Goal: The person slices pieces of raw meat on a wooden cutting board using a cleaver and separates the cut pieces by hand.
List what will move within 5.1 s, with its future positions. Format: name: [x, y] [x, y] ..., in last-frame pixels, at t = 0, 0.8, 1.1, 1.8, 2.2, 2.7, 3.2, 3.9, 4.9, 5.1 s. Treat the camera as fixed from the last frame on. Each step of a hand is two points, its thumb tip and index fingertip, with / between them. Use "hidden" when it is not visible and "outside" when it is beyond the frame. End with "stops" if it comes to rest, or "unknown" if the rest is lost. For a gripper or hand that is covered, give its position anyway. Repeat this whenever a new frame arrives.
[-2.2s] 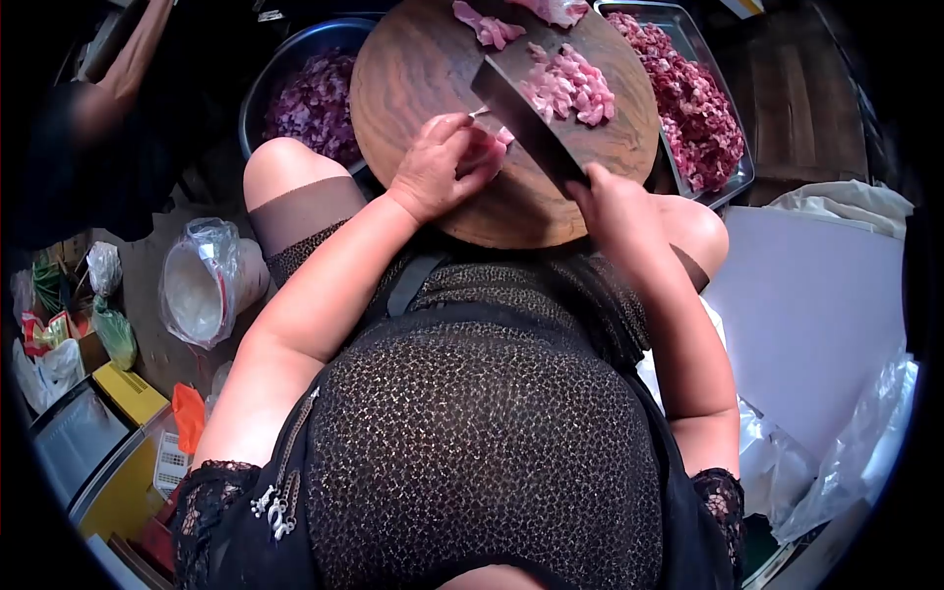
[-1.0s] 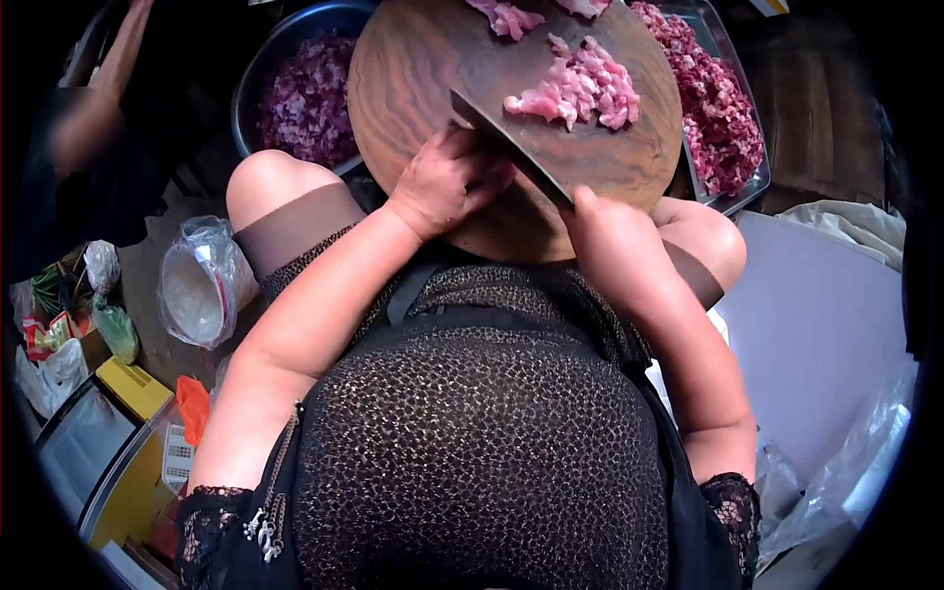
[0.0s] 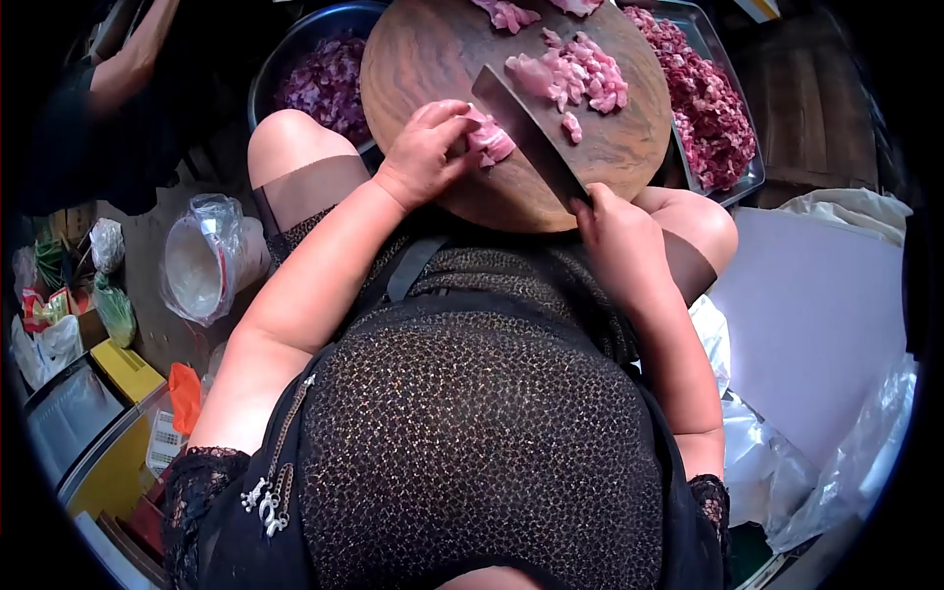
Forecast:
cleaver with wooden handle: [534, 140] [536, 126] [550, 137] [431, 67] [579, 82] [622, 62] [603, 77] [603, 65] [590, 67] [588, 74]
pink meat slices: [506, 13] [506, 13] [506, 13] [506, 13] [506, 13] [523, 16] outside [530, 122] [526, 110] [538, 113]
small flat strip of meat: hidden hidden hidden hidden hidden hidden [511, 26] [480, 27] [488, 15] [488, 15]
left hand: [474, 153]/[473, 115] [471, 152]/[460, 117] [461, 154]/[442, 136] [486, 154]/[490, 139] [503, 109]/[497, 104] [498, 20]/[498, 11] outside [478, 28]/[479, 27] [534, 140]/[524, 127] [544, 131]/[537, 133]
right hand: [579, 202]/[593, 207] [581, 170]/[595, 169] [586, 205]/[595, 202] [490, 117]/[490, 113] [616, 128]/[621, 125] [638, 106]/[638, 115] [620, 113]/[620, 120] [624, 108]/[620, 110] [612, 111]/[609, 114] [608, 118]/[607, 119]

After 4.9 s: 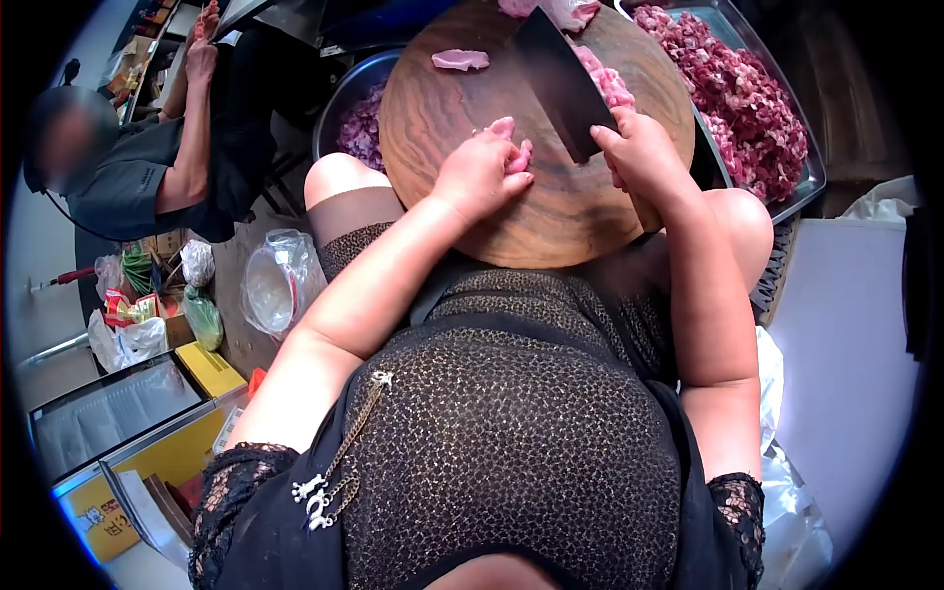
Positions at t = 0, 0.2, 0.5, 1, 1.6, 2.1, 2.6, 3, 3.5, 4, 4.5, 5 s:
cleaver with wooden handle: [565, 88] [566, 97] [565, 102] [565, 105] [566, 105] [570, 108] [566, 106] [569, 108] [514, 130] [510, 137] [476, 113] [528, 135]
pink meat slices: [512, 147] [520, 149] [509, 152] [502, 149] [520, 139] [501, 142] [501, 142] [494, 139] [495, 138] [488, 127] [491, 129] [484, 142]
small flat strip of meat: [460, 59] [460, 59] [460, 59] [460, 59] [460, 59] [471, 61] [459, 122] [463, 150] hidden hidden hidden hidden
left hand: [528, 175]/[519, 163] [533, 166]/[529, 168] [514, 170]/[498, 170] [499, 143]/[494, 135] [519, 149]/[509, 145] [448, 69]/[467, 41] [459, 148]/[442, 135] [491, 128]/[483, 122] [485, 142]/[490, 132] [498, 148]/[504, 123] [501, 150]/[504, 129] [493, 162]/[477, 129]
right hand: [595, 132]/[599, 135] [594, 140]/[600, 141] [595, 147]/[600, 146] [597, 148]/[600, 147] [599, 149]/[600, 142] [599, 150]/[605, 145] [598, 147]/[605, 149] [596, 151]/[604, 153] [569, 186]/[576, 178] [582, 188]/[583, 185] [544, 151]/[546, 149] [580, 200]/[599, 204]

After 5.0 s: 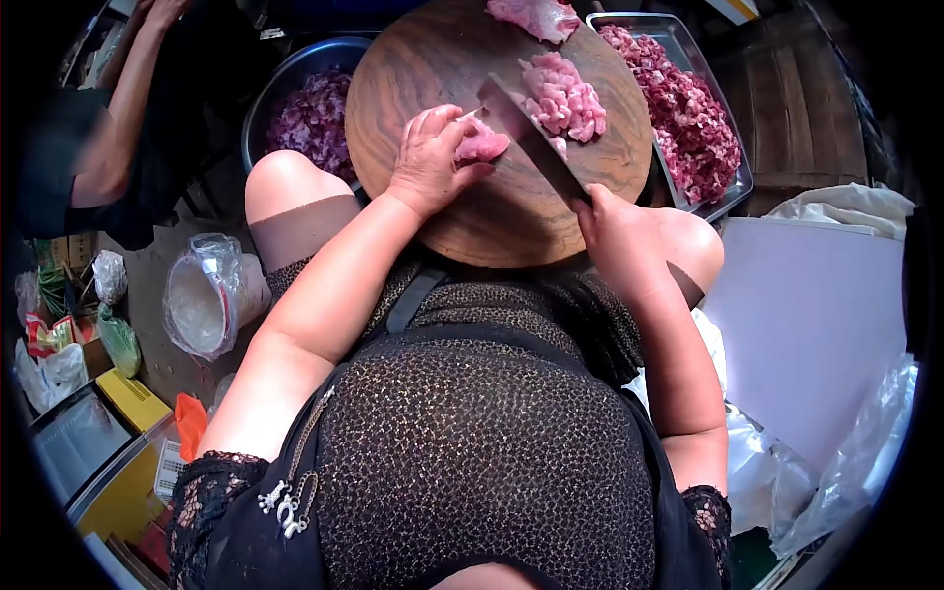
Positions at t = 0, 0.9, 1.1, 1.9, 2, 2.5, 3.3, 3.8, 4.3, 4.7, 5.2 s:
cleaver with wooden handle: [534, 140] [534, 154] [557, 151] [440, 93] [462, 106] [493, 148] [546, 148] [488, 143] [512, 154] [455, 166] [450, 141]
pink meat slices: [481, 142] [482, 152] [478, 144] [468, 145] [466, 145] [460, 146] [444, 146] [451, 145] [426, 158] hidden hidden
left hand: [481, 162]/[472, 127] [484, 150]/[485, 139] [483, 153]/[480, 110] [472, 157]/[472, 145] [469, 151]/[469, 137] [449, 158]/[447, 132] [431, 151]/[423, 106] [427, 158]/[428, 146] [415, 186]/[400, 143] [425, 169]/[434, 164] [427, 162]/[411, 158]
right hand: [582, 204]/[595, 209] [579, 204]/[587, 204] [587, 208]/[598, 215] [497, 140]/[498, 139] [514, 151]/[515, 150] [545, 201]/[557, 204] [575, 206]/[586, 203] [529, 205]/[536, 194] [552, 217]/[559, 210] [500, 224]/[513, 221] [489, 177]/[505, 176]

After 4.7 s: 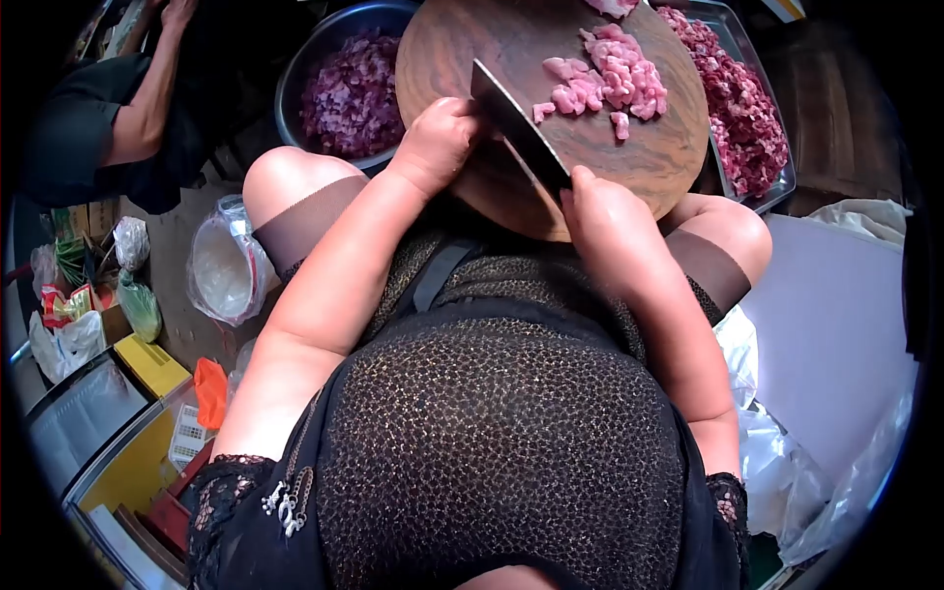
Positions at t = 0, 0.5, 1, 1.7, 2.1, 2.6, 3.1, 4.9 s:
cleaver with wooden handle: [522, 130] [514, 104] [573, 115] [623, 93] [692, 129] [656, 108] [585, 97] [754, 61]
large fatty slab of meat: [614, 6] [614, 6] [614, 6] [614, 6] [614, 6] [614, 6] [614, 6] outside
pile of diced meat: [611, 75] [611, 75] [611, 75] [611, 75] [611, 75] [609, 83] [556, 55] hidden
left hand: [483, 132]/[493, 127] [486, 124]/[467, 119] [251, 135]/[238, 125] [287, 94]/[318, 98] [507, 139]/[478, 67] [643, 52]/[631, 17] [578, 80]/[542, 30] outside/[638, 1]
right hand: [568, 195]/[581, 193] [556, 145]/[571, 146] [606, 173]/[619, 169] [646, 154]/[650, 172] [687, 158]/[687, 169] [650, 143]/[652, 155] [557, 137]/[564, 138] [739, 98]/[738, 105]

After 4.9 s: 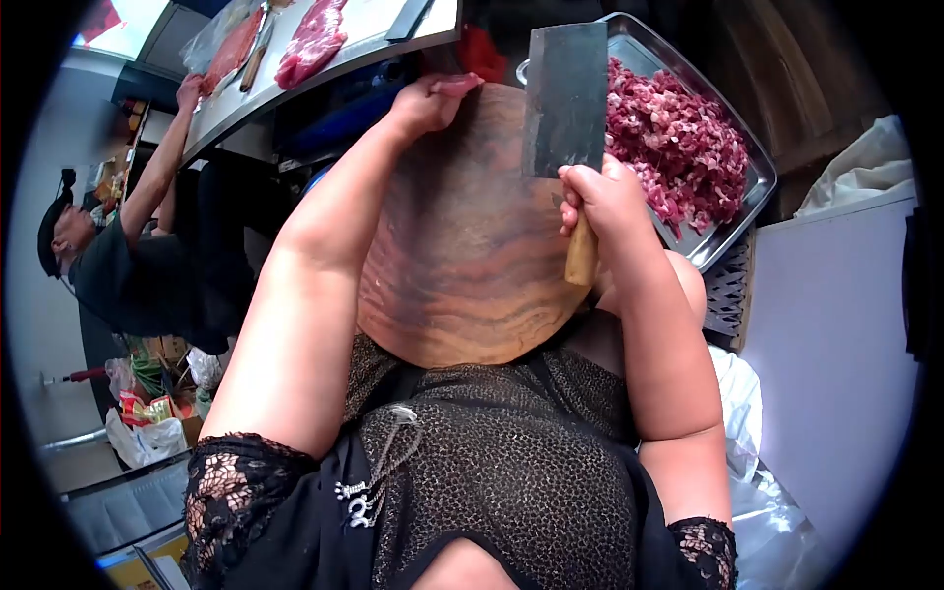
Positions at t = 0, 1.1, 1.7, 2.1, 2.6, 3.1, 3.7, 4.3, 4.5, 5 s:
cleaver with wooden handle: [566, 106] [482, 212] [486, 208] [456, 269] [474, 245] [417, 219] [507, 210] [444, 189] [452, 144] [486, 232]
large fatty slab of meat: [457, 86] [462, 259] [448, 274] [444, 260] [440, 257] [424, 270] [415, 270] [428, 266] [472, 262] [460, 266]
left hand: [464, 101]/[483, 99] [442, 255]/[431, 251] [402, 290]/[398, 282] [473, 277]/[476, 264] [478, 269]/[483, 245] [482, 276]/[488, 257] [484, 240]/[484, 231] [500, 239]/[504, 225] [489, 217]/[482, 211] [443, 257]/[429, 235]
right hand: [564, 170]/[570, 176] [521, 253]/[537, 258] [523, 257]/[531, 252] [517, 314]/[524, 309] [543, 288]/[542, 284] [485, 235]/[491, 232] [552, 262]/[566, 262] [508, 220]/[512, 219] [490, 187]/[500, 181] [542, 267]/[550, 266]

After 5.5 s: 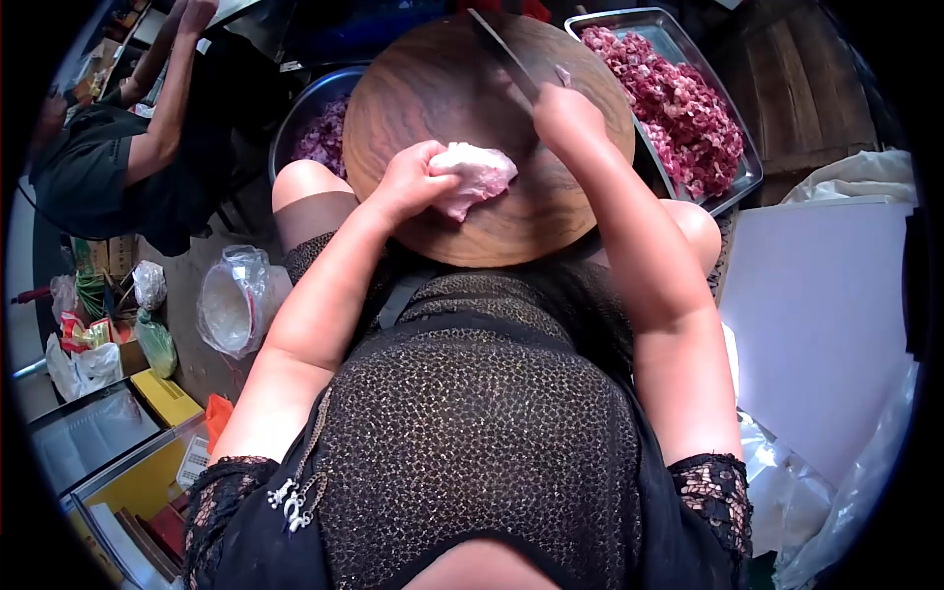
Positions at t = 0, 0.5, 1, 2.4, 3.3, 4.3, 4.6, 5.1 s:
cleaver with wooden handle: [504, 60] [558, 125] [561, 124] [510, 169] [477, 123] [480, 121] [427, 87] [481, 116]
large fatty slab of meat: [472, 177] [456, 156] [456, 160] [464, 173] [472, 156] [477, 163] [484, 166] [455, 166]
left hand: [460, 175]/[453, 157] [453, 148]/[432, 118] [442, 194]/[440, 186] [457, 177]/[468, 166] [489, 148]/[492, 137] [497, 169]/[503, 159] [499, 174]/[502, 162] [496, 194]/[519, 167]
right hand: [539, 108]/[545, 109] [579, 167]/[588, 173] [581, 170]/[590, 172] [549, 227]/[550, 211] [534, 163]/[537, 162] [534, 162]/[538, 163] [490, 126]/[492, 125] [540, 140]/[546, 142]

